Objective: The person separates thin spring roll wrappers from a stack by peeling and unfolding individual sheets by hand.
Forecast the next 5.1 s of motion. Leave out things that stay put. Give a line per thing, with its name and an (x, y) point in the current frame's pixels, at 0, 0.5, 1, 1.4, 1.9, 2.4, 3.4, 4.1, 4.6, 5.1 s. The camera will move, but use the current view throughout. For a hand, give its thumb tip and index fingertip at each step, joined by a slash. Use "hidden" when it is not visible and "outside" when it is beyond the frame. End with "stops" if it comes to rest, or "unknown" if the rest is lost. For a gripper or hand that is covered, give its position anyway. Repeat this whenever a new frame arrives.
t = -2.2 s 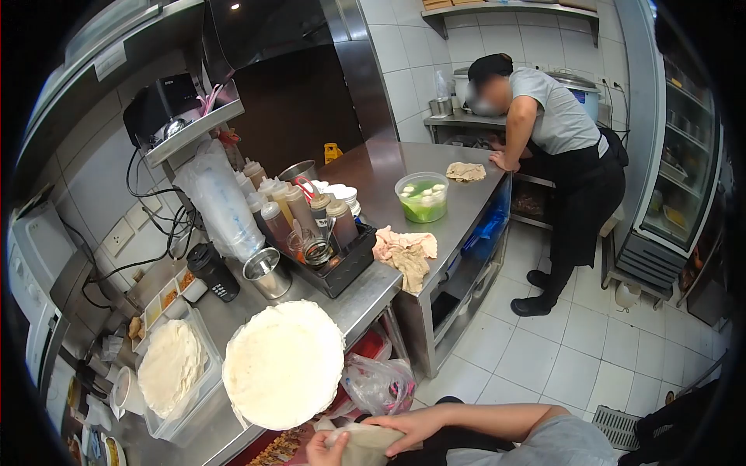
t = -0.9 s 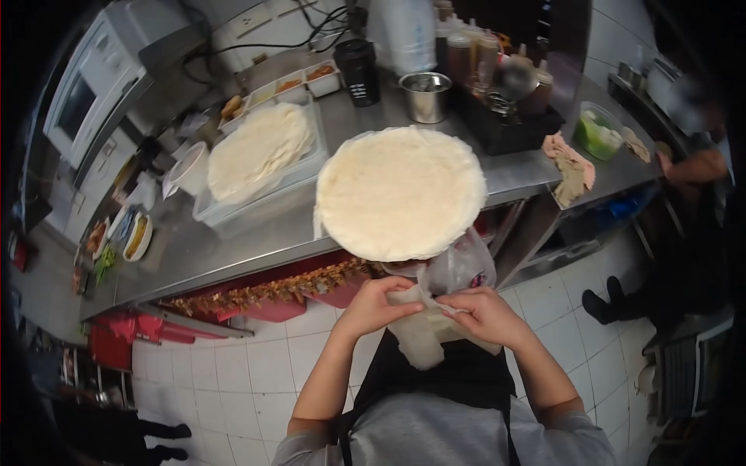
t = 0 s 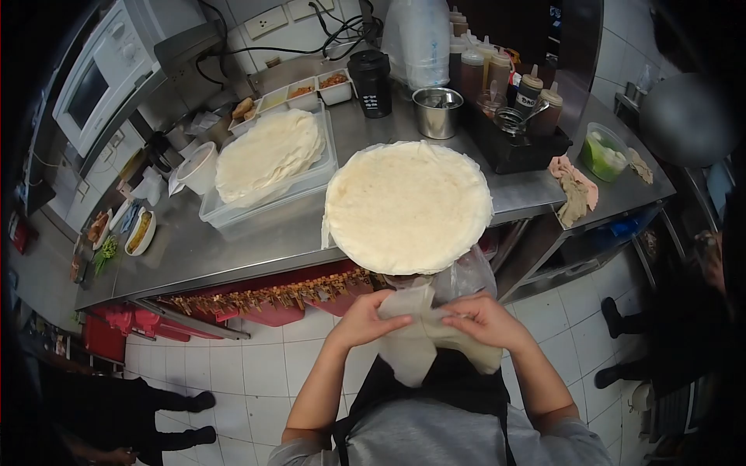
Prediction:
thin round spring roll wrapper: (408, 340) (411, 336) (409, 340) (461, 348) (448, 346) (418, 338) (362, 323) (203, 324) (219, 128) (242, 145)
thin round spring roll wrapper: (469, 343) (468, 341) (476, 329) hidden hidden hidden (472, 300) (404, 219) stops
left hand: (409, 315)/(408, 307) (412, 302)/(405, 305) (401, 314)/(395, 305) (432, 319)/(430, 317) (410, 317)/(410, 311) (421, 314)/(417, 306) (324, 291)/(323, 297) (236, 275)/(236, 276) (176, 81)/(177, 86) (217, 182)/(222, 173)
right hand: (446, 322)/(442, 314) (442, 311)/(450, 307) (465, 315)/(473, 314) (462, 336)/(466, 314) (456, 317)/(462, 318) (435, 323)/(445, 324) (491, 281)/(491, 294) (369, 180)/(348, 110) (250, 71)/(249, 68) (286, 148)/(270, 150)

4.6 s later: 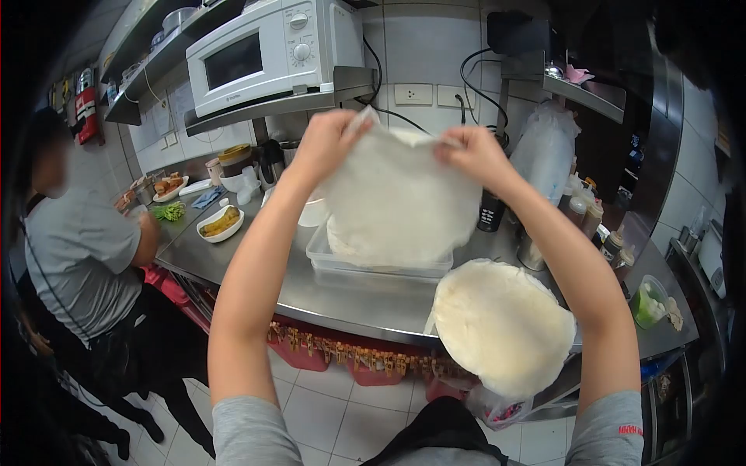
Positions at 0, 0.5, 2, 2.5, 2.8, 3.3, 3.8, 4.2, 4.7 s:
thin round spring roll wrapper: (399, 198) (384, 213) (416, 228) stops
thin round spring roll wrapper: (508, 329) (508, 329) (512, 286) (499, 336) (494, 329) (500, 329) (507, 315) (503, 294) (494, 335)
left hand: (369, 126)/(361, 128) (337, 228)/(345, 223) (484, 261)/(475, 230) (539, 321)/(532, 305) (527, 311)/(523, 309) (524, 309)/(522, 315) (523, 295)/(517, 313) (473, 279)/(465, 304) (532, 286)/(512, 283)
right hand: (436, 160)/(434, 155) (413, 230)/(397, 225) (576, 264)/(559, 259) (551, 311)/(538, 309) (531, 315)/(528, 315) (532, 304)/(527, 314) (536, 308)/(526, 313) (540, 306)/(530, 310) (513, 302)/(518, 259)

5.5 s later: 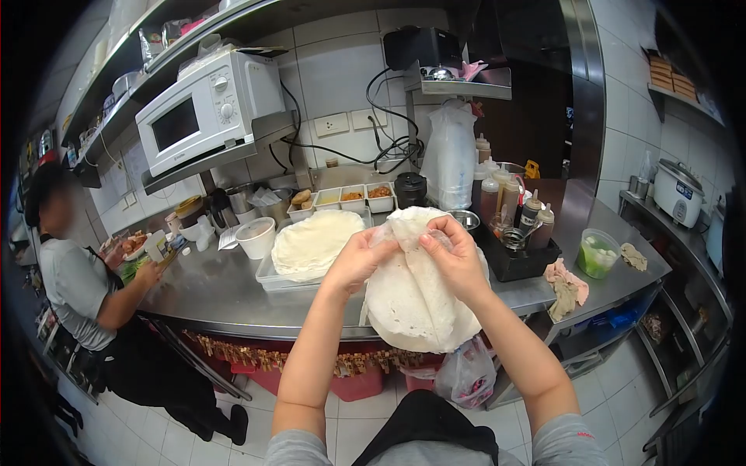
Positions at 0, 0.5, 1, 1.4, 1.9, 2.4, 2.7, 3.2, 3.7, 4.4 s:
thin round spring roll wrapper: (417, 289) (420, 284) (427, 293) (425, 301) (442, 289) (453, 283) (455, 282) (458, 289) (506, 293) (536, 287)
thin round spring roll wrapper: hidden hidden hidden hidden (384, 282) (372, 277) (364, 275) (343, 291) (325, 293) (428, 305)
left hand: (398, 239)/(404, 237) (391, 227)/(389, 234) (396, 253)/(393, 252) (415, 244)/(405, 256) (379, 224)/(370, 236) (329, 236)/(328, 256) (313, 247)/(314, 266) (289, 256)/(291, 271) (316, 230)/(313, 236) (398, 261)/(395, 262)
right hand: (420, 237)/(424, 232) (434, 229)/(440, 216) (442, 235)/(434, 234) (441, 249)/(448, 230) (446, 237)/(451, 228) (478, 233)/(477, 238) (488, 239)/(489, 244) (503, 237)/(504, 241) (522, 242)/(519, 239) (524, 240)/(506, 228)

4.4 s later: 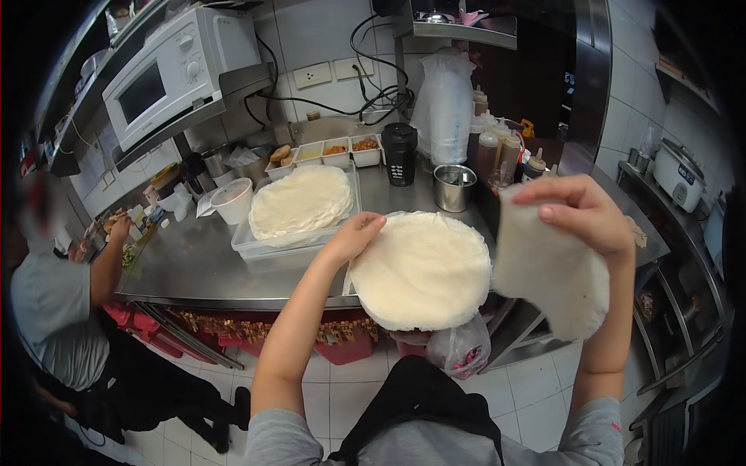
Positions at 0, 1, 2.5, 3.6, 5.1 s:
thin round spring roll wrapper: (552, 266) (425, 271) (423, 268) hidden hidden
left hand: (385, 221)/(382, 222) (385, 241)/(395, 222) (390, 329)/(412, 275) (463, 320)/(463, 268) (445, 258)/(435, 253)
right hand: (542, 208)/(518, 191) (471, 232)/(469, 219) (475, 241)/(474, 236) (490, 262)/(462, 257) (459, 296)/(449, 303)

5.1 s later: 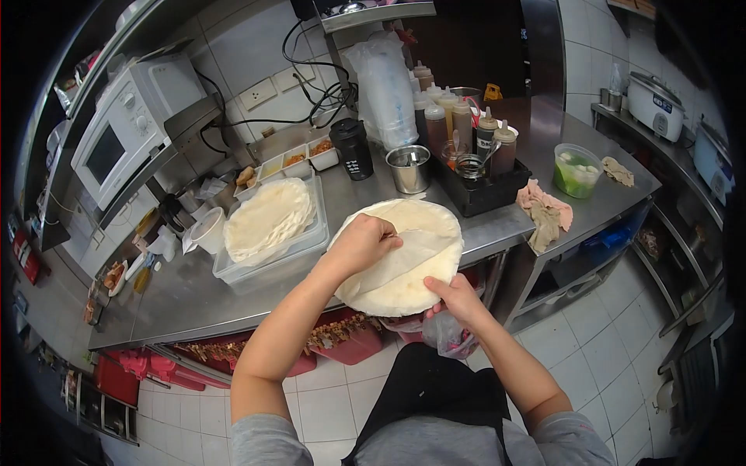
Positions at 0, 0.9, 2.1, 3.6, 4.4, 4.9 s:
thin round spring roll wrapper: (406, 254) (398, 248) (337, 216) hidden (394, 353) (399, 380)
round stack of spring roll wrappers: (399, 261) (390, 247) (392, 245) (378, 250) stops
left hand: (402, 243)/(393, 240) (421, 217)/(413, 217) (319, 170)/(311, 175) (225, 311)/(225, 306) (405, 377)/(402, 371) (419, 406)/(417, 389)
right hand: (427, 278)/(421, 287) (421, 265)/(419, 255) (421, 260)/(419, 255) (391, 299)/(383, 259) (399, 375)/(388, 383) (412, 392)/(405, 394)

